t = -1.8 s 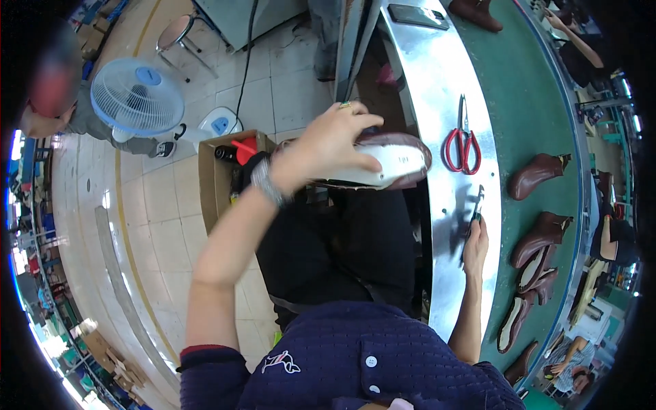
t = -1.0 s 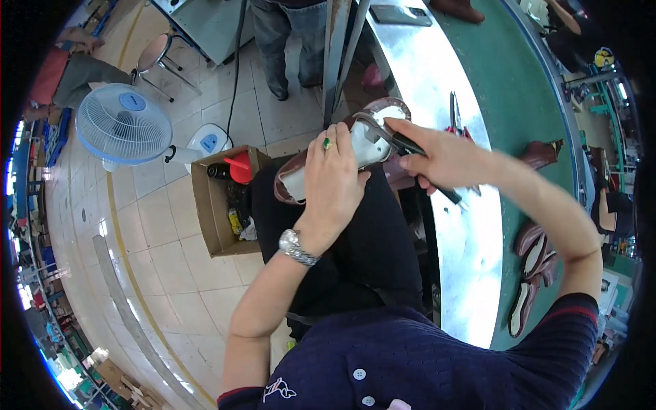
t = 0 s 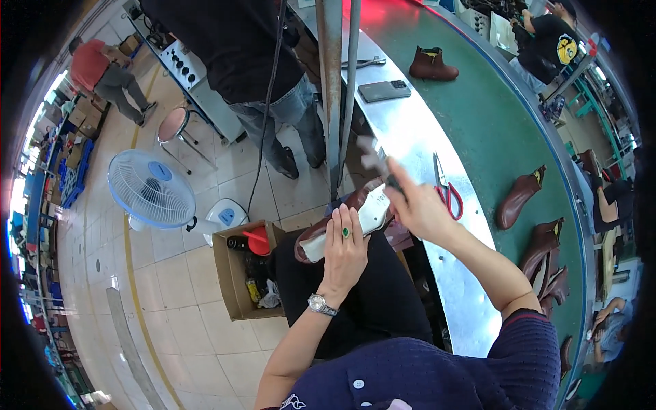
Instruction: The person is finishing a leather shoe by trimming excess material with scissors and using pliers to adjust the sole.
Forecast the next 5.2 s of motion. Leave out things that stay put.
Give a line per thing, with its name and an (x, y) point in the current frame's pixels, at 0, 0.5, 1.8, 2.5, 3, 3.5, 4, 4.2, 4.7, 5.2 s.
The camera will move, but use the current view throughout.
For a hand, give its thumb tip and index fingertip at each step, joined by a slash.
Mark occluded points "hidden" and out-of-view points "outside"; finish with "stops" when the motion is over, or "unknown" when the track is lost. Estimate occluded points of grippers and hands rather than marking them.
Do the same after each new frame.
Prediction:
brown leather ankle boot: (359, 215) (342, 228) (351, 217) (326, 284) (331, 284) (330, 292) (324, 289) (328, 287) (327, 279) (332, 279)
green-handled lasting pliers: (383, 170) (360, 187) (328, 225) (344, 300) (329, 311) (300, 264) (299, 287) (278, 293) (290, 311) (301, 341)
left hand: (365, 236)/(352, 210) (363, 240)/(351, 217) (334, 255)/(303, 222) (297, 278)/(328, 270) (305, 278)/(319, 259) (319, 281)/(311, 258) (321, 295)/(310, 262) (312, 297)/(314, 275) (317, 308)/(315, 285) (353, 336)/(353, 317)
right hand: (388, 195)/(389, 161) (378, 215)/(369, 175) (353, 245)/(338, 211) (375, 306)/(352, 277) (372, 315)/(334, 298) (347, 265)/(310, 246) (337, 291)/(303, 269) (322, 298)/(286, 272) (339, 312)/(299, 293) (359, 332)/(312, 328)

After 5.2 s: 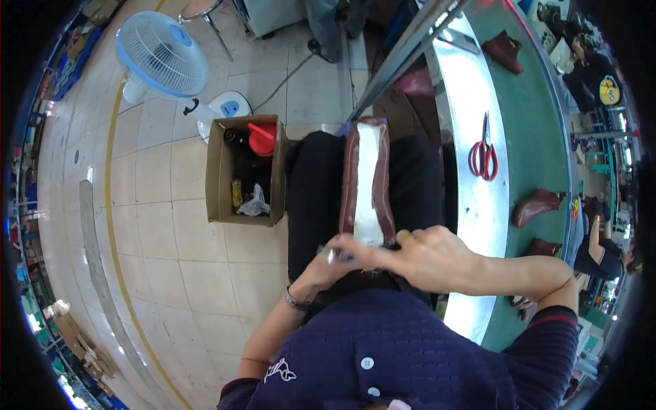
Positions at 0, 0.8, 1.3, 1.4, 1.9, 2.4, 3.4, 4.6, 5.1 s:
brown leather ankle boot: (367, 190) (370, 206) (379, 207) (385, 219) (395, 240) (385, 215) (386, 216) (402, 223) (396, 233)
green-handled lasting pliers: (343, 255) (359, 160) (448, 241) (439, 254) (422, 266) (447, 231) (478, 218) stops
left hand: (376, 263)/(375, 242) (376, 192)/(350, 158) (380, 263)/(353, 174) (373, 277)/(359, 178) (412, 215)/(396, 211) (396, 184)/(382, 174) (407, 255)/(372, 216) (413, 265)/(383, 220) (400, 280)/(375, 224)
right hand: (394, 259)/(347, 241) (396, 181)/(363, 143) (442, 258)/(437, 239) (433, 267)/(425, 260) (417, 268)/(430, 294) (440, 215)/(438, 228) (376, 197)/(384, 189) (409, 181)/(400, 187) (410, 230)/(392, 185)

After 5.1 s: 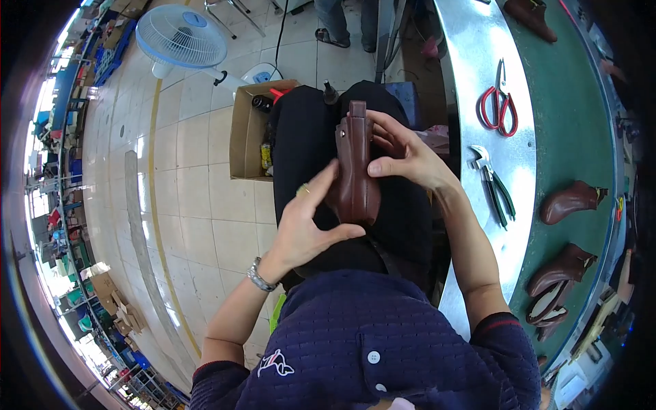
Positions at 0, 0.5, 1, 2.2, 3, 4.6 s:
brown leather ankle boot: (355, 169) (357, 173) (357, 151) (362, 160) (370, 80) (371, 179)
left hand: (361, 229)/(332, 158) (349, 138)/(315, 101) (326, 163)/(324, 133) (370, 202)/(329, 119) (377, 135)/(331, 28) (338, 146)/(365, 111)
right hand: (367, 164)/(356, 118) (342, 175)/(338, 112) (340, 124)/(346, 95) (357, 83)/(350, 105) (417, 121)/(420, 67) (360, 214)/(371, 152)

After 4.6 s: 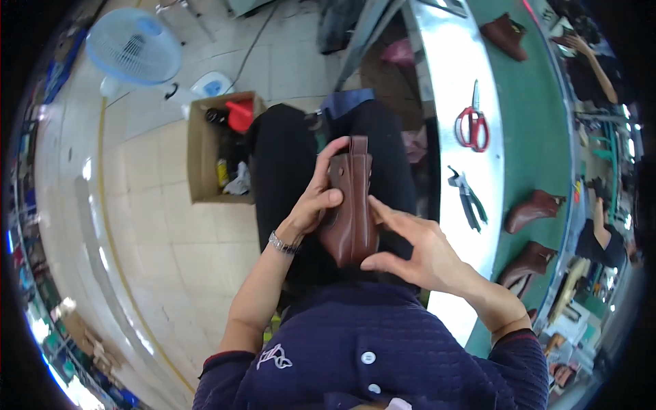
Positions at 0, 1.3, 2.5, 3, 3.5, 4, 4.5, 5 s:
brown leather ankle boot: (350, 205) (333, 149) hidden (525, 183) stops
brown leather ankle boot: hidden hidden hidden (509, 49) (525, 61) (466, 192) (248, 130) (243, 138)
left hand: (340, 197)/(349, 144) (348, 124)/(391, 143) (318, 172)/(330, 153) (294, 180)/(316, 159) (314, 195)/(328, 174) (402, 251)/(416, 99) (291, 185)/(208, 113) (288, 201)/(220, 125)
right hand: (369, 261)/(371, 199) (375, 237)/(412, 158) unknown

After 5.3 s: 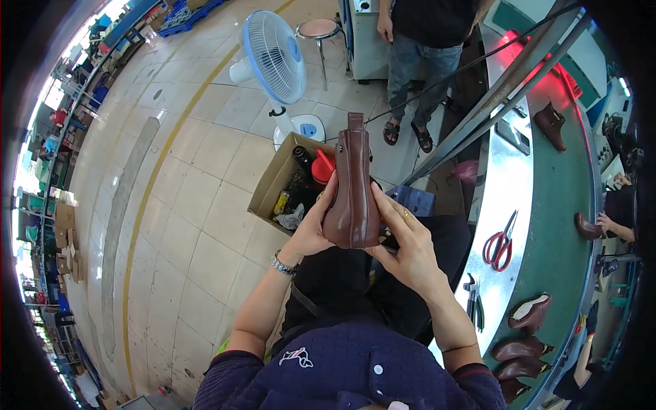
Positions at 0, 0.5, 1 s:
brown leather ankle boot: (352, 188) (355, 171) (378, 208)
left hand: (354, 244)/(334, 170) (360, 199)/(350, 161) (378, 180)/(375, 179)
right hand: (366, 243)/(374, 187) (351, 242)/(390, 176) (398, 211)/(389, 216)

